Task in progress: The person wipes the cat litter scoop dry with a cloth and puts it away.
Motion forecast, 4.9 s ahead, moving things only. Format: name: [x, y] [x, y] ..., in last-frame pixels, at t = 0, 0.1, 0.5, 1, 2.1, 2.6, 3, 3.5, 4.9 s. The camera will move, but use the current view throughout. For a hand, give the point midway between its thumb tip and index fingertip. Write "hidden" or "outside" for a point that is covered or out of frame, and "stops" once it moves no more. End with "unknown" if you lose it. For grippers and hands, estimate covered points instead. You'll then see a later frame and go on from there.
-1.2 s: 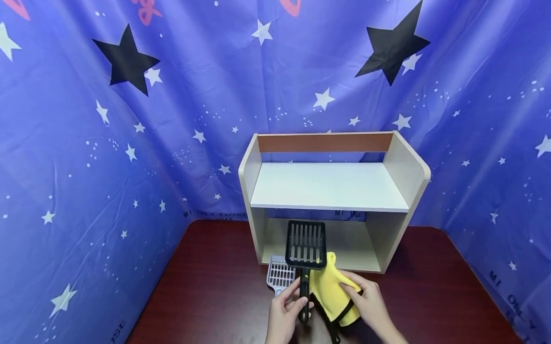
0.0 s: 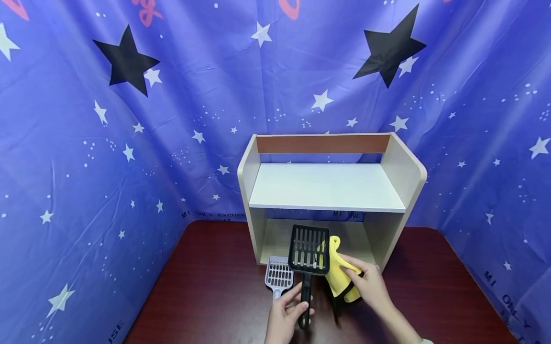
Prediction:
black litter scoop: [308, 267] [307, 266] [304, 261] [304, 260] [300, 264] [291, 263] [288, 250] [279, 219] [271, 184]
yellow cloth with black trim: [341, 272] [340, 274] [332, 286] [326, 292] [335, 284] [340, 284] [344, 286] [347, 288] [360, 292]
left hand: [309, 295] [309, 293] [306, 289] [307, 288] [300, 293] [291, 292] [287, 280] [280, 249] [272, 196]
right hand: [345, 263] [343, 265] [337, 276] [328, 280] [345, 276] [351, 276] [354, 278] [359, 281] [373, 284]

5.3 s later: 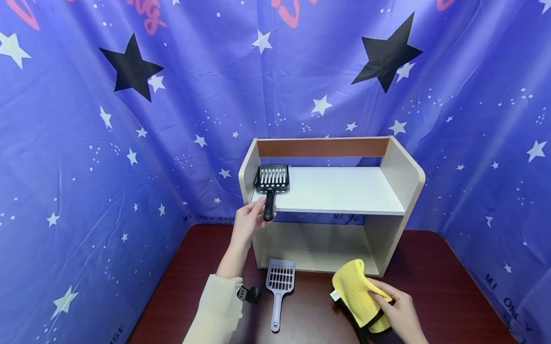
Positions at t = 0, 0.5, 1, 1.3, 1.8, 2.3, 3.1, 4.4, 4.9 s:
light purple litter scoop: [280, 288] [280, 288] [280, 288] [280, 288] [280, 288] [280, 288] [279, 287] [305, 286] [312, 288]
yellow cloth with black trim: [361, 295] [360, 294] [359, 295] [359, 296] [358, 298] [359, 298] [365, 300] [327, 300] [330, 297]
left hand: [270, 200] [262, 212] [261, 239] [264, 264] [268, 294] [275, 307] [275, 307] [295, 305] [302, 307]
right hand: [374, 288] [372, 288] [372, 290] [371, 290] [370, 290] [372, 292] [376, 293] [332, 285] [334, 276]

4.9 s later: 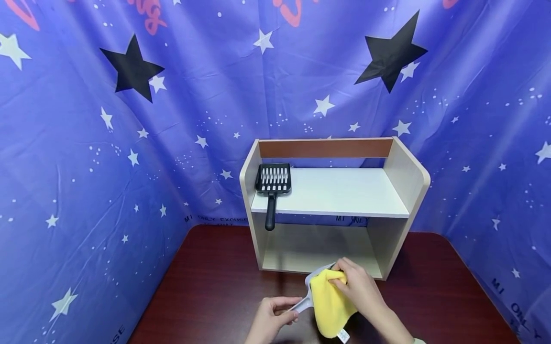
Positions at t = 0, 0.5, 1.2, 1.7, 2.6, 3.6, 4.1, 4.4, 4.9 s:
light purple litter scoop: [313, 292] [316, 296] [316, 296] [308, 287] [318, 290] [318, 291] [314, 287] [309, 284] [303, 283]
yellow cloth with black trim: [332, 301] [332, 303] [340, 296] [345, 284] [336, 292] [341, 287] [347, 279] [350, 275] [362, 269]
left hand: [303, 310] [309, 313] [309, 313] [297, 302] [313, 302] [308, 307] [304, 303] [296, 297] [285, 293]
right hand: [336, 280] [337, 282] [348, 274] [356, 269] [337, 273] [351, 268] [359, 262] [364, 261] [377, 260]

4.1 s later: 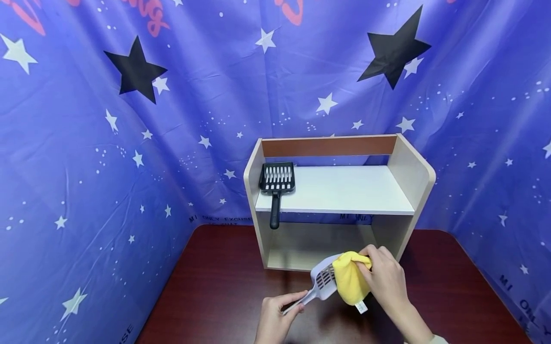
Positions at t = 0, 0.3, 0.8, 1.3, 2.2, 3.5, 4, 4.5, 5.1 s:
light purple litter scoop: [319, 285] [314, 282] [308, 281] [317, 291] [321, 296] [316, 291] [315, 289] [320, 295] [326, 299]
yellow cloth with black trim: [352, 277] [355, 273] [366, 267] [363, 266] [338, 272] [340, 276] [353, 281] [358, 283] [340, 278]
left hand: [310, 301] [301, 295] [291, 292] [297, 297] [301, 299] [295, 294] [294, 293] [298, 297] [304, 299]
right hand: [364, 260] [369, 259] [382, 258] [375, 258] [344, 270] [352, 280] [366, 281] [367, 275] [353, 274]

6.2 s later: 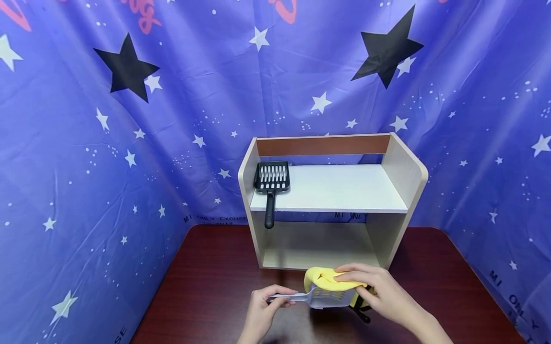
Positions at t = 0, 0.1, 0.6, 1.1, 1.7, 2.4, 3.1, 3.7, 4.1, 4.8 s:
light purple litter scoop: [319, 297] [318, 296] [313, 292] [312, 290] [325, 307] [325, 312] [319, 304] [302, 287] [305, 291] [314, 296]
yellow cloth with black trim: [335, 282] [336, 281] [348, 285] [356, 290] [346, 290] [331, 294] [344, 294] [355, 296] [354, 292] [341, 283]
left hand: [295, 297] [294, 296] [291, 293] [290, 294] [299, 304] [300, 306] [294, 301] [278, 289] [279, 292] [287, 296]
right hand: [352, 284] [353, 283] [360, 284] [366, 283] [354, 282] [338, 291] [350, 289] [361, 285] [359, 278] [348, 273]

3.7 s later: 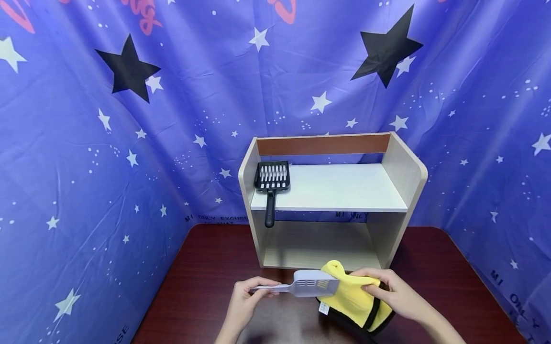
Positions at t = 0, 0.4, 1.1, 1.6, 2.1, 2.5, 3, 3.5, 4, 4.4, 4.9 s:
light purple litter scoop: [302, 286] [305, 289] [313, 294] [315, 297] [315, 298] [309, 292] [301, 284] [295, 273] [299, 265] [305, 265] [311, 273]
yellow cloth with black trim: [355, 294] [353, 290] [341, 282] [335, 281] [333, 283] [346, 286] [352, 290] [351, 285] [346, 278] [347, 270] [343, 262]
left hand: [278, 288] [279, 291] [287, 294] [289, 297] [290, 297] [283, 292] [277, 288] [273, 281] [281, 279] [295, 289] [309, 298]
right hand: [360, 284] [359, 277] [347, 272] [342, 274] [339, 276] [347, 277] [355, 278] [363, 274] [359, 268] [357, 263] [351, 259]

